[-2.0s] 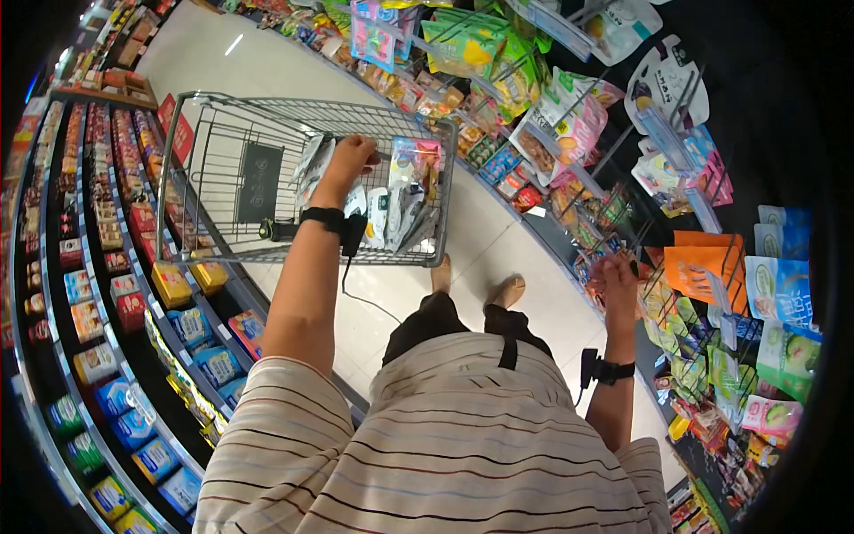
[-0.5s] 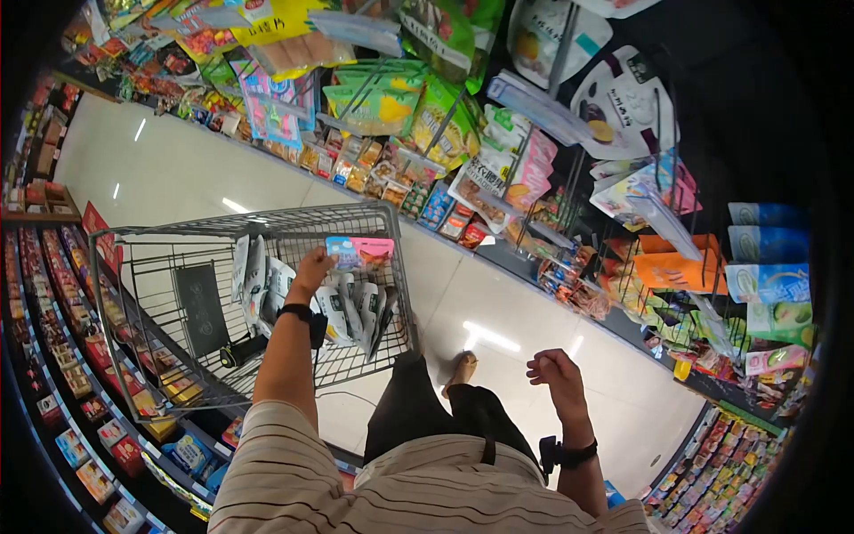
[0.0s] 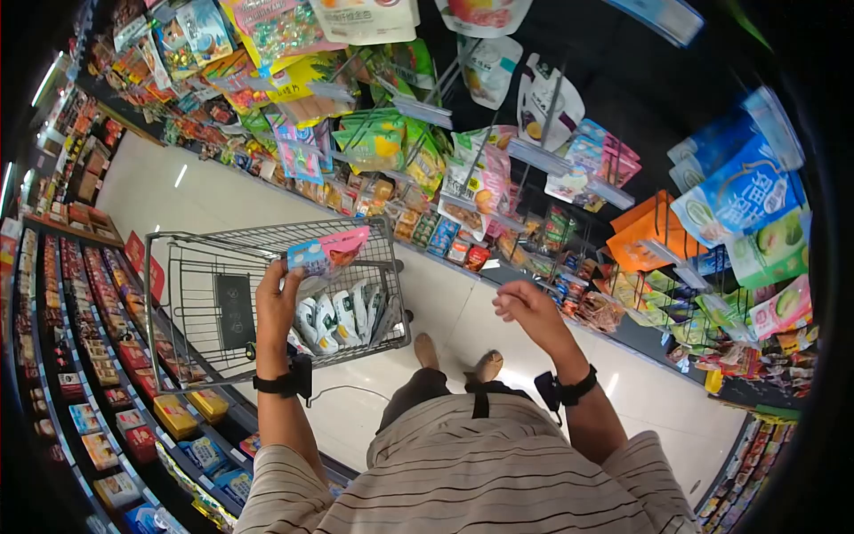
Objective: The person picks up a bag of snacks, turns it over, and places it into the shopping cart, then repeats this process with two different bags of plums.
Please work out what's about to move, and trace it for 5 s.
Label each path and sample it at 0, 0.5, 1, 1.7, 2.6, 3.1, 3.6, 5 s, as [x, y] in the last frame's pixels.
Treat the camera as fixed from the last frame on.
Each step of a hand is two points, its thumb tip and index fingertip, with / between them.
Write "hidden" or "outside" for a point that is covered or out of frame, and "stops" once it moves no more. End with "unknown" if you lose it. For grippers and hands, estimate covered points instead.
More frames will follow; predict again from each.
pink and blue cartoon candy bag: [328, 252] [487, 290] [543, 279] [521, 272] [423, 272] [432, 259] [425, 256] [492, 286]
left hand: [298, 267]/[293, 267] [441, 274]/[447, 271] [506, 266]/[505, 256] [502, 298]/[471, 257] [423, 265]/[488, 247] [434, 253]/[495, 247] [406, 245]/[493, 250] [485, 265]/[481, 272]
right hand: [504, 299]/[500, 295] [553, 286]/[523, 273] [602, 282]/[572, 269] [580, 300]/[551, 279] [542, 395]/[514, 371] [567, 433]/[541, 412] outside [505, 347]/[514, 302]

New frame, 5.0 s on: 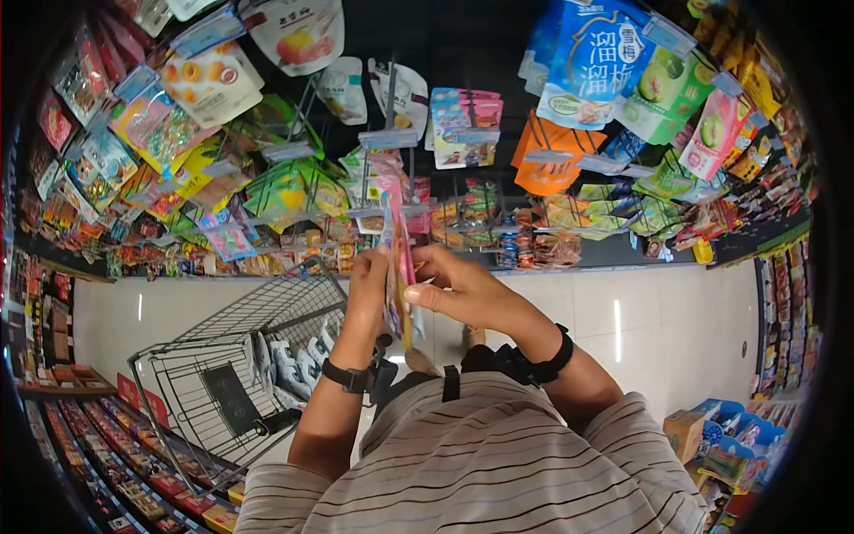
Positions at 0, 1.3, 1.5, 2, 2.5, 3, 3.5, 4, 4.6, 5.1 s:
pink and blue cartoon candy bag: [398, 260] [465, 182] [465, 179] [464, 167] [470, 146] [466, 140] stops
left hand: [382, 246]/[387, 255] [443, 175]/[438, 185] [443, 175]/[440, 185] [445, 160]/[442, 169] [435, 168]/[428, 170] [416, 213]/[409, 216] [410, 278]/[406, 282] [316, 313]/[321, 317] [209, 360]/[212, 361] [255, 371]/[256, 371]
right hand: [410, 295]/[412, 260] [497, 162]/[488, 165] [500, 157]/[491, 157] [501, 141]/[488, 148] [500, 128]/[488, 132] [497, 121]/[484, 124] [501, 171]/[496, 175] [459, 228]/[457, 237] [355, 292]/[355, 294] [347, 313]/[349, 315]

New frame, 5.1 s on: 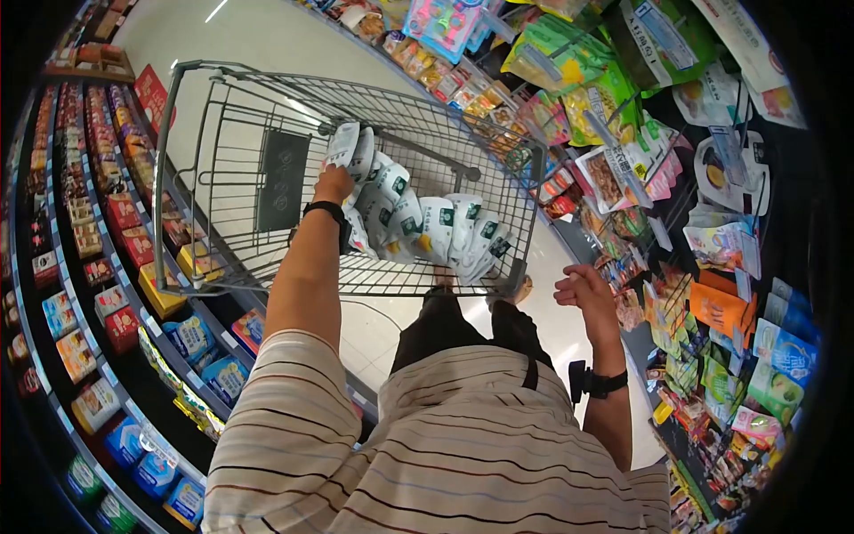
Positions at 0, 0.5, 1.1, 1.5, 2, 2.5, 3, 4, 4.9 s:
white dried plum pouch: [342, 147] [339, 144] [342, 170] [477, 270] [621, 234] [617, 236] [603, 251] [606, 272] [670, 178]
left hand: [345, 177]/[342, 174] [342, 174]/[338, 166] [305, 179]/[314, 169] [498, 328]/[533, 334] [622, 270]/[613, 176] [602, 330]/[601, 268] [586, 336]/[591, 291] [582, 345]/[592, 303] [664, 329]/[690, 272]
right hand: [575, 276]/[566, 272] [573, 286]/[563, 283] [510, 261]/[512, 231] [529, 311]/[525, 270] [713, 319]/[704, 306] [707, 321]/[701, 305] [709, 330]/[706, 298] [713, 337]/[720, 311] [658, 407]/[720, 304]

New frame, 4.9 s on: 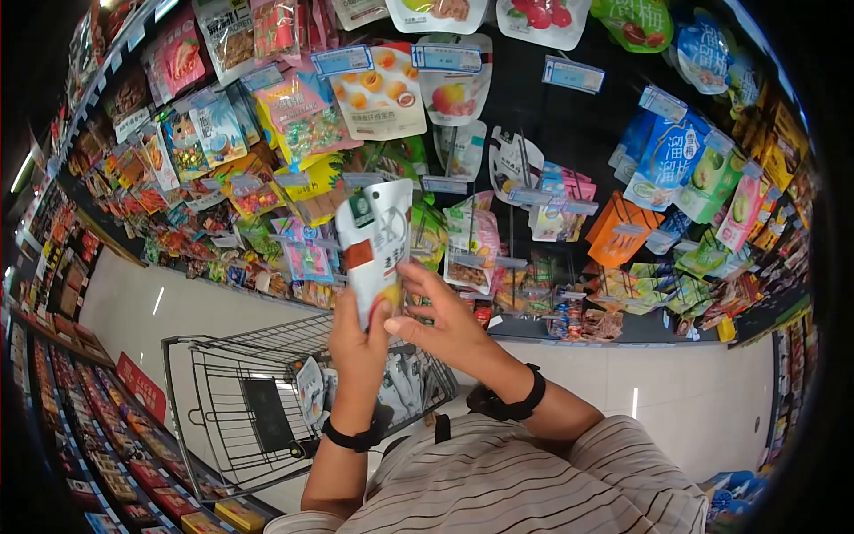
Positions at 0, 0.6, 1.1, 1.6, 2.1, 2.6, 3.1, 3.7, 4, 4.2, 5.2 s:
white dried plum pouch: [376, 251] [437, 260] [430, 256] [405, 254] [422, 258] [456, 234] [467, 167] [454, 130] [451, 121] stops
left hand: [388, 303]/[362, 276] [408, 322]/[393, 293] [436, 323]/[412, 281] [397, 284]/[410, 268] [400, 291]/[419, 278] [431, 223]/[428, 207] [456, 129]/[451, 126] [438, 103]/[426, 95] [437, 93]/[432, 88] [436, 90]/[429, 83] [435, 83]/[427, 82]
right hand: [391, 326]/[404, 264] [474, 265]/[450, 253] [464, 263]/[445, 260] [503, 268]/[463, 260] [507, 257]/[501, 242] [522, 216]/[506, 207] [535, 141]/[516, 141] [529, 109]/[510, 108] [527, 105]/[508, 100] [525, 105]/[507, 99] [516, 122]/[501, 119]

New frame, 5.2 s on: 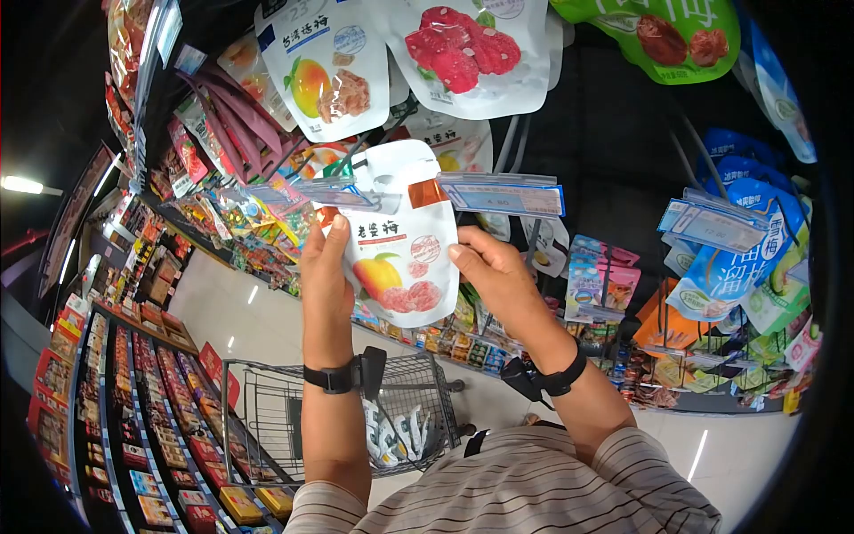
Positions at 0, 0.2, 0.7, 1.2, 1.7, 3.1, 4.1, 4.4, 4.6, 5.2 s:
white dried plum pouch: [394, 235] [408, 207] [440, 172] stops
white dried plum pouch: [326, 419] [326, 419] [326, 419] [326, 419] [326, 419] [343, 402] [314, 441] [337, 399] [342, 399] [350, 409]
left hand: [339, 218]/[345, 206] [364, 193]/[365, 182] [392, 158]/[390, 157] [346, 317]/[355, 305] [296, 419]/[300, 423] [342, 417]/[344, 416] [261, 423]/[279, 412] [263, 406]/[291, 387] [292, 410]/[309, 392] [295, 410]/[315, 400]
right hand: [451, 253]/[439, 242] [473, 246]/[471, 209] [494, 281]/[493, 244] [432, 376]/[428, 364] [395, 429]/[396, 428] [413, 433]/[415, 432] [302, 418]/[310, 418] [327, 383]/[331, 387] [332, 383]/[334, 383] [338, 386]/[338, 376]

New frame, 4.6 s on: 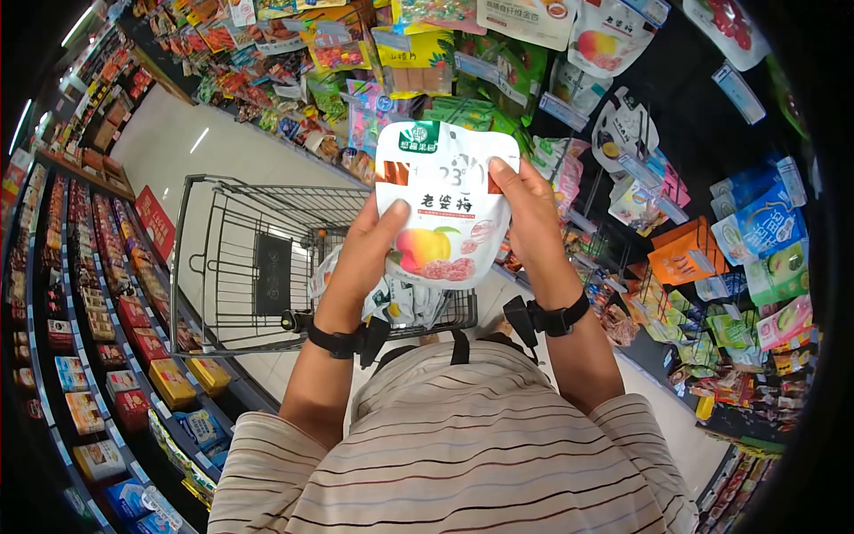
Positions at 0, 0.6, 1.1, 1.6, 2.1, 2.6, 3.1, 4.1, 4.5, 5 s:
white dried plum pouch: [444, 204] [449, 222] [435, 198] [478, 172] [473, 177] [468, 188] [484, 161] [507, 201] [527, 201] [562, 168]
left hand: [395, 200]/[407, 183] [388, 204]/[409, 197] [377, 183]/[399, 174] [410, 208]/[419, 207] [414, 225]/[418, 221] [411, 205]/[415, 196] [458, 216]/[452, 209] [452, 200]/[454, 188] [469, 197]/[458, 162] [554, 213]/[560, 168]
right hand: [496, 163]/[483, 169] [510, 168]/[489, 160] [506, 182]/[480, 172] [538, 175]/[515, 161] [534, 183]/[514, 166] [531, 191]/[509, 176] [496, 196]/[479, 172] [562, 199]/[533, 180] [575, 201]/[549, 180] [601, 173]/[571, 155]

